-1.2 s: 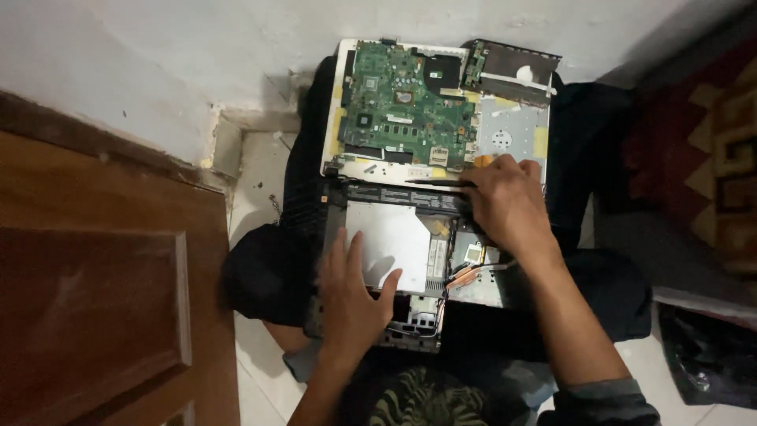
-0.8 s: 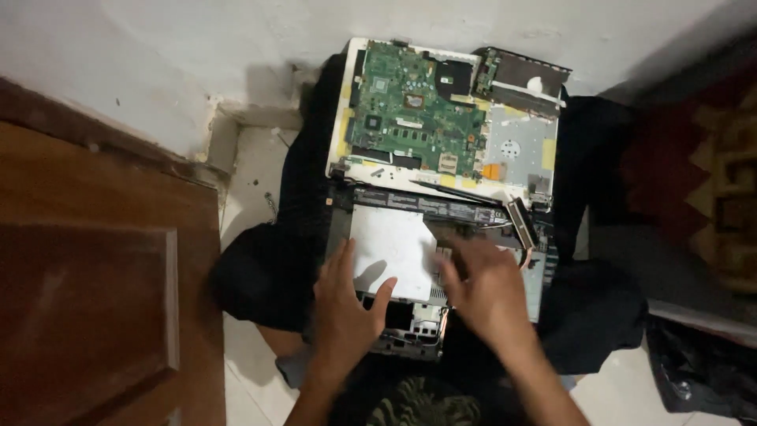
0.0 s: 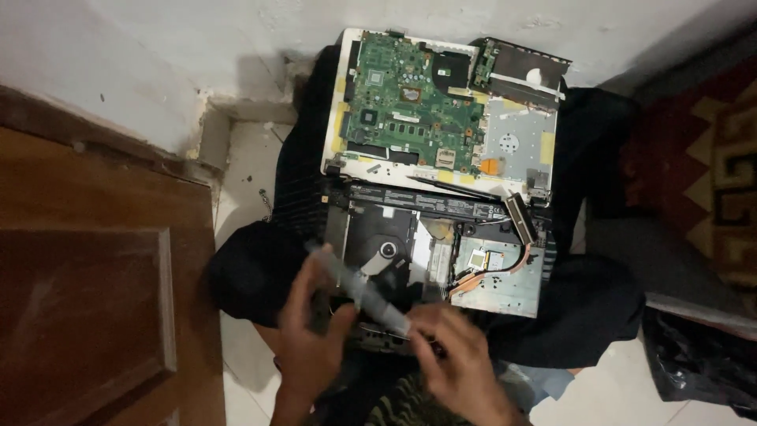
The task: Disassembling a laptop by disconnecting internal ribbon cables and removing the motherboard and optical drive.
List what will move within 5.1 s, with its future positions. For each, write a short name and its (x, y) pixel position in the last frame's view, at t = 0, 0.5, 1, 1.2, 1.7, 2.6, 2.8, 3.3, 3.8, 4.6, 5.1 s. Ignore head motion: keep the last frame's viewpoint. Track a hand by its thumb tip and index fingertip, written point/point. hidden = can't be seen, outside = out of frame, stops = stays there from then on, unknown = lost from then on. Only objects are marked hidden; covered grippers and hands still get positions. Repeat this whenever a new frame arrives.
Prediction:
silver metal drive cover plate: (361, 291) (382, 276) (431, 285) (527, 191) (532, 134) (507, 138) stops
black tweezers: (455, 188) (455, 188) (455, 188) (455, 188) (455, 188) (455, 188) (448, 183) (440, 172) (448, 191) (462, 227) (441, 187)
left hand: (350, 303)/(319, 252) (344, 292)/(349, 288) (384, 283)/(387, 260) (368, 278)/(360, 249) (377, 288)/(364, 254) (383, 292)/(369, 251) (383, 294)/(369, 251) (368, 293)/(358, 257) (363, 288)/(346, 250) (371, 281)/(353, 248) (375, 298)/(353, 257)
right hand: (411, 336)/(407, 324) (456, 309)/(458, 285) (487, 284)/(483, 299) (576, 204)/(571, 218) (570, 143)/(563, 160) (462, 182)/(470, 189) (460, 188)/(459, 183) (448, 183)/(451, 166) (451, 276)/(443, 275) (468, 238)/(466, 221) (457, 190)/(445, 179)

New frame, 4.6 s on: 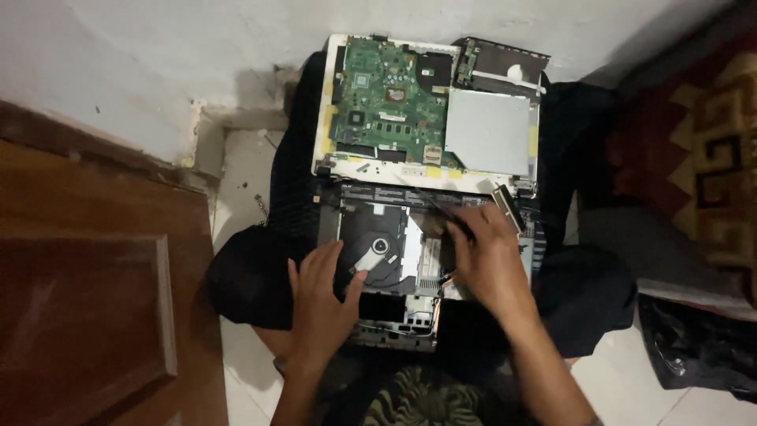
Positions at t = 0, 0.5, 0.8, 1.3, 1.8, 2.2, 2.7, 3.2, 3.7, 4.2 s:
black tweezers: (445, 214) (424, 178) (441, 185) (441, 185) (441, 185) (441, 185) (441, 185) hidden hidden hidden
optical drive with black tray: (380, 246) (380, 246) (378, 246) (376, 252) (404, 329) (387, 320) (393, 223) (426, 231) (420, 230) (408, 236)
left hand: (362, 274)/(343, 243) (366, 291)/(343, 251) (370, 283)/(341, 244) (351, 275)/(329, 241) (375, 302)/(380, 303) (349, 289)/(363, 289) (358, 208)/(360, 209) (382, 268)/(384, 262) (368, 268)/(365, 256) (370, 263)/(369, 251)
right hand: (453, 227)/(450, 211) (443, 182)/(430, 172) (411, 244)/(416, 227) (412, 242)/(423, 257) (455, 310)/(449, 340) (441, 298)/(444, 335) (448, 187)/(427, 196) (512, 194)/(481, 183) (513, 204)/(480, 209) (485, 214)/(458, 198)

